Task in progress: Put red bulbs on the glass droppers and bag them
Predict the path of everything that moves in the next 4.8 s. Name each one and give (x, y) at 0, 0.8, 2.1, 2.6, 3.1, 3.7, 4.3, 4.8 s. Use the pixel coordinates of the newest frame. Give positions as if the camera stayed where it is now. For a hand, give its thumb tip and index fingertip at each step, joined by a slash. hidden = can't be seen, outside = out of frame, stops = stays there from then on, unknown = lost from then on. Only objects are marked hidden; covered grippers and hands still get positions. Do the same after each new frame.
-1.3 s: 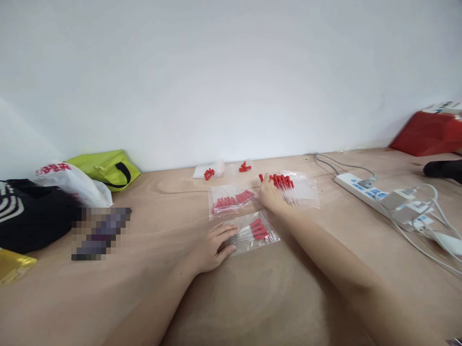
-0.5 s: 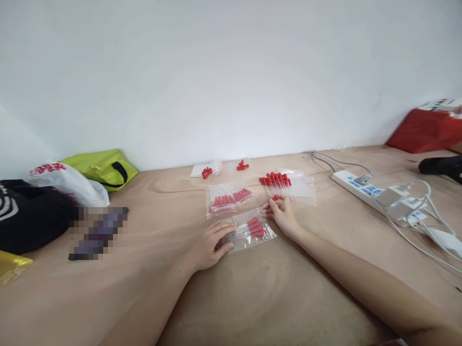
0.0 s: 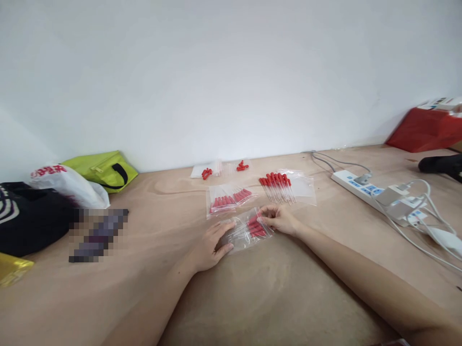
clear zip bag with droppers: (246, 231) (248, 229) (234, 200) (238, 199) (238, 199) (238, 199) hidden hidden
stack of empty zip bags: (300, 187) (300, 187) (300, 187) (296, 183) (293, 180) (278, 155) (232, 201) (226, 196)
left hand: (230, 245)/(236, 225) (231, 245)/(240, 232) (221, 211)/(227, 200) (220, 216)/(221, 200) (220, 216)/(220, 201) (221, 217)/(219, 200) (217, 216)/(227, 207) (228, 212)/(227, 199)
right hand: (257, 221)/(258, 219) (255, 216)/(259, 221) (244, 194)/(242, 197) (298, 182)/(305, 180) (290, 186)/(300, 186) (286, 174)/(285, 169) (316, 193)/(321, 186) (316, 193)/(315, 188)

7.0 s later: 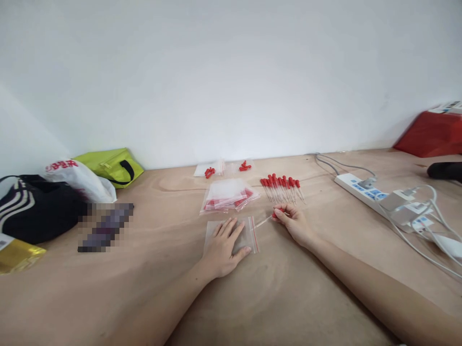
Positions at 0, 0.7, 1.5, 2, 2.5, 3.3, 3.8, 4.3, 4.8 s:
clear zip bag: (232, 236) (240, 232) (247, 232) stops
glass dropper with red bulb: (269, 218) (259, 227) (252, 232) (251, 236) (251, 236) (250, 233) (251, 237) stops
glass dropper with red bulb: (300, 189) (300, 189) (300, 189) (300, 188) (309, 182) (266, 218) (248, 231) stops
left hand: (249, 249)/(244, 225) (236, 246)/(242, 229) (232, 245)/(239, 234) (233, 245)/(240, 238) (233, 246)/(240, 236) (232, 243)/(237, 225) (232, 243)/(239, 225) (231, 244)/(240, 235) (232, 244)/(241, 235)
right hand: (275, 211)/(275, 210) (263, 227)/(265, 223) (261, 229)/(261, 215) (297, 186)/(301, 184) (300, 180)/(301, 180) (270, 216)/(269, 213) (257, 227)/(256, 233) (295, 189)/(300, 185) (288, 192)/(295, 179)

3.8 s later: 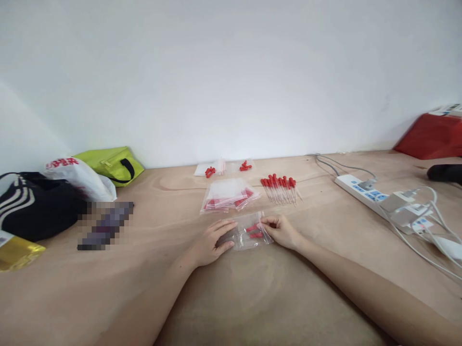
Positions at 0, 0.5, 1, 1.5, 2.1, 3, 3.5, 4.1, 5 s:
glass dropper with red bulb: (297, 188) (297, 188) (293, 191) (272, 211) (250, 224) (246, 226) stops
glass dropper with red bulb: hidden hidden hidden hidden hidden (281, 184) (281, 204) (275, 210) (249, 228)
left hand: (232, 242)/(238, 225) (231, 244)/(240, 235) (232, 244)/(240, 234) (232, 243)/(237, 221) (231, 242)/(236, 219) (231, 243)/(241, 234) (233, 242)/(241, 234) (231, 242)/(239, 226) (231, 241)/(240, 231)
right hand: (257, 227)/(255, 233) (295, 189)/(300, 186) (289, 193)/(296, 180) (275, 208)/(276, 206) (257, 223)/(257, 223) (278, 184)/(280, 178) (275, 206)/(287, 196) (275, 208)/(281, 206) (264, 225)/(253, 224)

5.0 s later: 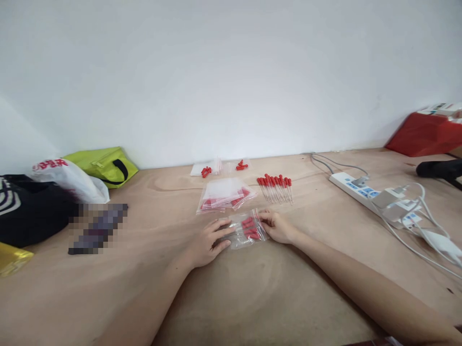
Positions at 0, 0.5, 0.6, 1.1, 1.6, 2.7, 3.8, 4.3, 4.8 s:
clear zip bag: (243, 229) (243, 230) (243, 230) (242, 229) (242, 228) (242, 228) (177, 215) (187, 203) (185, 207)
glass dropper with red bulb: hidden (275, 184) (274, 184) (278, 197) (276, 203) (245, 224) hidden hidden hidden
left hand: (228, 241)/(237, 231) (227, 242)/(236, 232) (227, 242)/(236, 232) (228, 242)/(236, 229) (228, 242)/(237, 228) (228, 241)/(235, 226) (184, 227)/(189, 214) (210, 207)/(214, 199) (207, 202)/(208, 206)
right hand: (260, 224)/(250, 223) (269, 183)/(272, 180) (268, 182)/(272, 180) (273, 198)/(281, 184) (273, 202)/(280, 196) (253, 217)/(251, 222) (270, 203)/(268, 204) (270, 191)/(271, 193) (274, 185)/(273, 187)

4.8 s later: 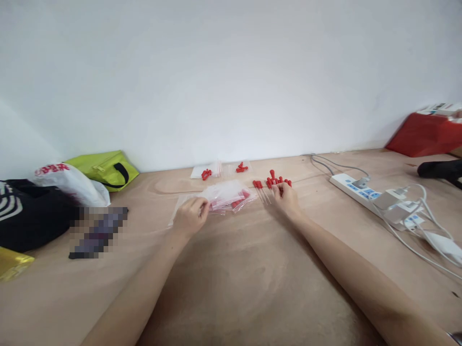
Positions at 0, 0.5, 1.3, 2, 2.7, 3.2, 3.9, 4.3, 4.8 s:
clear zip bag: (212, 197) (226, 239) (238, 235) (237, 232) (245, 227) (248, 225) stops
glass dropper with red bulb: (274, 181) (281, 210) (273, 212) (256, 229) (257, 223) (252, 230) stops
glass dropper with red bulb: hidden hidden hidden hidden hidden (272, 188) (265, 182) (279, 200) (265, 213)
left hand: (208, 205)/(209, 208) (235, 269)/(247, 243) (258, 251)/(250, 226) (246, 246)/(250, 226) (236, 241)/(243, 226) (231, 234)/(240, 229) (234, 237)/(241, 228) (233, 234)/(240, 227) (233, 235)/(239, 222)
right hand: (275, 186)/(274, 189) (273, 212)/(284, 196) (271, 211)/(278, 202) (258, 233)/(263, 229) (263, 227)/(265, 222) (268, 215)/(266, 219) (260, 189)/(265, 180) (274, 199)/(283, 190) (263, 215)/(268, 211)

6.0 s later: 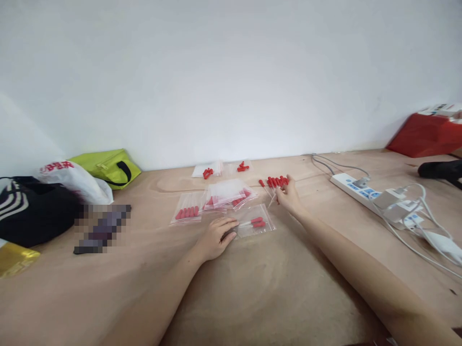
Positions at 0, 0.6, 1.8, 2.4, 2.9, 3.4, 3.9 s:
glass dropper with red bulb: (276, 194) (265, 210) (251, 216) stops
glass dropper with red bulb: (264, 188) (264, 188) hidden (282, 201) (279, 205) (259, 222) (251, 224)
right hand: (275, 188)/(285, 175) (266, 210)/(269, 208) unknown

